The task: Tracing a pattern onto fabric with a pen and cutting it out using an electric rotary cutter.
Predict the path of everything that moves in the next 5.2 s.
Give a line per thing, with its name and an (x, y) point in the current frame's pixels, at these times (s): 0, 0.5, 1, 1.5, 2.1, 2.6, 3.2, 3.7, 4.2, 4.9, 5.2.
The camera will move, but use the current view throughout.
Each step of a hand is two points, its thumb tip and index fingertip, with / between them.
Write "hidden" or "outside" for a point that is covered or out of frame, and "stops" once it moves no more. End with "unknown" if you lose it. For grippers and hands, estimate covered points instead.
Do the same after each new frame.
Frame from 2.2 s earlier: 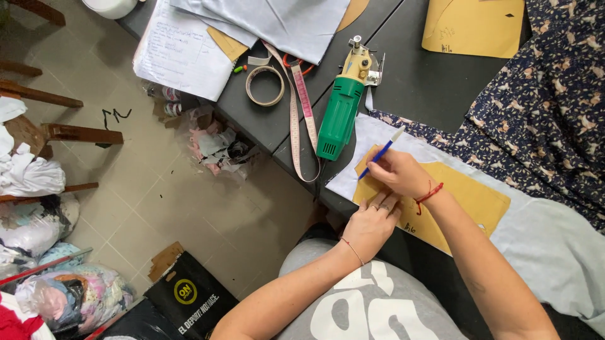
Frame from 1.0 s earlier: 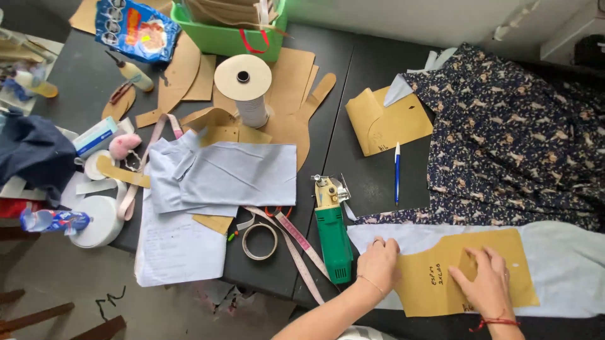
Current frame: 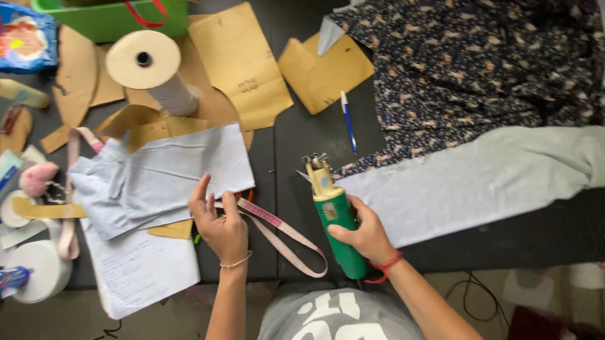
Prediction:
green electric rotary cutter: (336, 219) (545, 299) (542, 271) (530, 232) (526, 186) (526, 146) (491, 145) (454, 152) (432, 144) (408, 168) (396, 176)
left hand: (231, 193)/(209, 177) (466, 240)/(474, 232) (492, 236)/(499, 227) (485, 236)/(493, 227) (489, 229)/(484, 228) (484, 225)/(479, 220) (477, 220)/(477, 211) (438, 216)/(448, 211) (410, 224)/(407, 211) stops
right hand: (334, 230)/(340, 198) (531, 300)/(533, 299) (532, 272)/(535, 261) (510, 236)/(520, 223) (517, 195)/(509, 177) (537, 166)/(505, 141) (506, 164)/(475, 148) (467, 170)/(441, 154) (452, 158)/(411, 137) (428, 182)/(400, 165) (413, 193)/(389, 174)

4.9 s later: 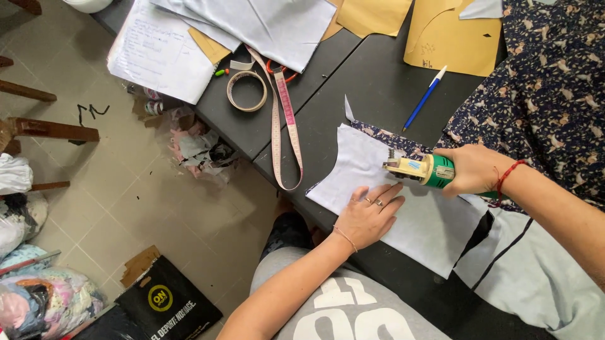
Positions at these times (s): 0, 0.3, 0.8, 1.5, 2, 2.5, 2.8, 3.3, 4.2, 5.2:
green electric rotary cutter: (439, 171) (421, 169) (389, 152) (331, 269) (319, 253) (340, 227) (339, 212) (303, 206) (318, 187) (462, 300)
small pale fabric scrap: hidden hidden hidden hidden hidden (322, 181) (322, 177) (321, 174) (256, 155) hidden
narrow fabric strip: hidden hidden hidden (392, 164) (392, 164) (392, 164) (392, 164) (392, 164) (392, 164) (375, 158)
left hand: (393, 214)/(401, 199) (395, 214)/(403, 199) (397, 211)/(399, 203) (303, 211)/(319, 190) (303, 202)/(316, 194) (301, 201)/(311, 196) (302, 197)/(311, 185) (309, 173)/(317, 168) (239, 150)/(241, 152) (457, 197)/(463, 179)
right hand: (444, 194)/(433, 165) (422, 192)/(417, 164) (380, 174)/(384, 148) (321, 281)/(336, 274) (310, 255)/(324, 253) (320, 235)/(346, 232) (318, 220)/(348, 213) (293, 189)/(314, 212) (315, 183)/(326, 193) (442, 287)/(445, 287)

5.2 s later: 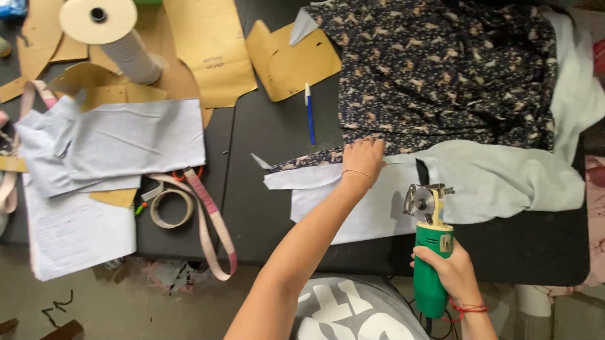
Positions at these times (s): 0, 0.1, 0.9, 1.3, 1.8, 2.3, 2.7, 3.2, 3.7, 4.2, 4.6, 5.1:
green electric rotary cutter: (431, 250) (439, 246) (449, 201) (413, 215) (404, 224) (396, 225) (298, 208) (253, 207) (258, 211) stops
navy printed fabric with pale reverse: (449, 94) (449, 94) (449, 94) (449, 94) (449, 94) (449, 94) (449, 94) (449, 94) (449, 94) (451, 92) (479, 112) outside
pale blue cut fabric panel: (364, 208) (364, 208) (364, 208) (364, 208) (364, 208) (245, 160) (112, 125) stops
narrow fabric strip: (312, 176) (311, 178) (304, 179) (233, 283) hidden hidden hidden hidden hidden hidden hidden hidden
left hand: (383, 166)/(376, 151) (384, 162)/(380, 147) (368, 197)/(366, 200) (186, 324)/(187, 328) (302, 211)/(277, 200) (185, 136)/(182, 132) (7, 127)/outside (199, 125)/(203, 114) (422, 188)/(410, 168) (456, 166)/(456, 164) (456, 188)/(468, 142) outside
right hand: (416, 248)/(420, 245) (425, 242)/(430, 239) (438, 199)/(443, 189) (396, 219)/(405, 206) (382, 230)/(397, 217) (369, 249)/(391, 232) (286, 229)/(306, 200) (242, 224)/(252, 189) (525, 213)/(527, 204) outside outside unknown

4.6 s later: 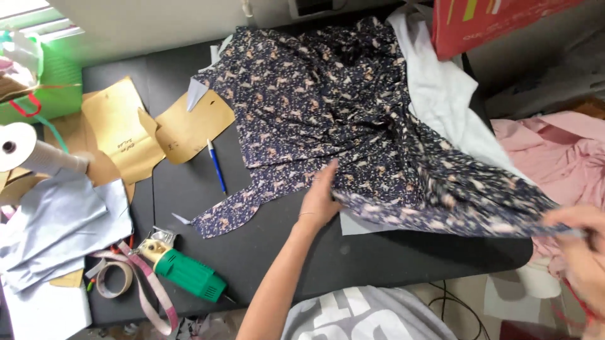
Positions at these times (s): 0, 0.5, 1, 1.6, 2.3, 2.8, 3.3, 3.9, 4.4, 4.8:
navy printed fabric with pale reverse: (336, 132) (358, 163) (316, 209) (307, 148) (311, 129) (318, 101) (305, 164) (322, 158) (326, 147) (333, 159)
left hand: (342, 205)/(336, 161) (153, 197)/(114, 154) (206, 310)/(207, 300) (236, 205)/(241, 216) (249, 241)/(239, 231) (189, 165)/(198, 154) (217, 273)/(209, 256) (261, 176)/(246, 168) (231, 161)/(227, 163) (290, 206)/(277, 199)

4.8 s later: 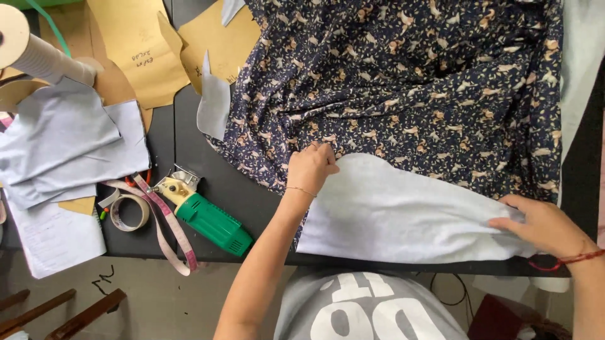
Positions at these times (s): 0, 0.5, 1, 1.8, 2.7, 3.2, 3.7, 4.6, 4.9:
navy printed fabric with pale reverse: (406, 123) (400, 131) (402, 151) (344, 85) (317, 122) (321, 139) (322, 107) stops
left hand: (339, 170)/(327, 160) (342, 178)/(328, 164) (308, 282)/(309, 274) (268, 155)/(265, 150) (297, 228)/(281, 229) (287, 240)/(282, 245) (352, 172)/(342, 151) (260, 212)/(248, 191) (190, 112)/(184, 98)
right hand: (491, 223)/(500, 211) (514, 255)/(509, 257) (554, 300)/(541, 301) (448, 115)/(452, 110) (347, 199)/(344, 181) (352, 216)/(346, 199) (356, 172)/(356, 152) (337, 251)/(327, 246) (309, 226)/(298, 218)

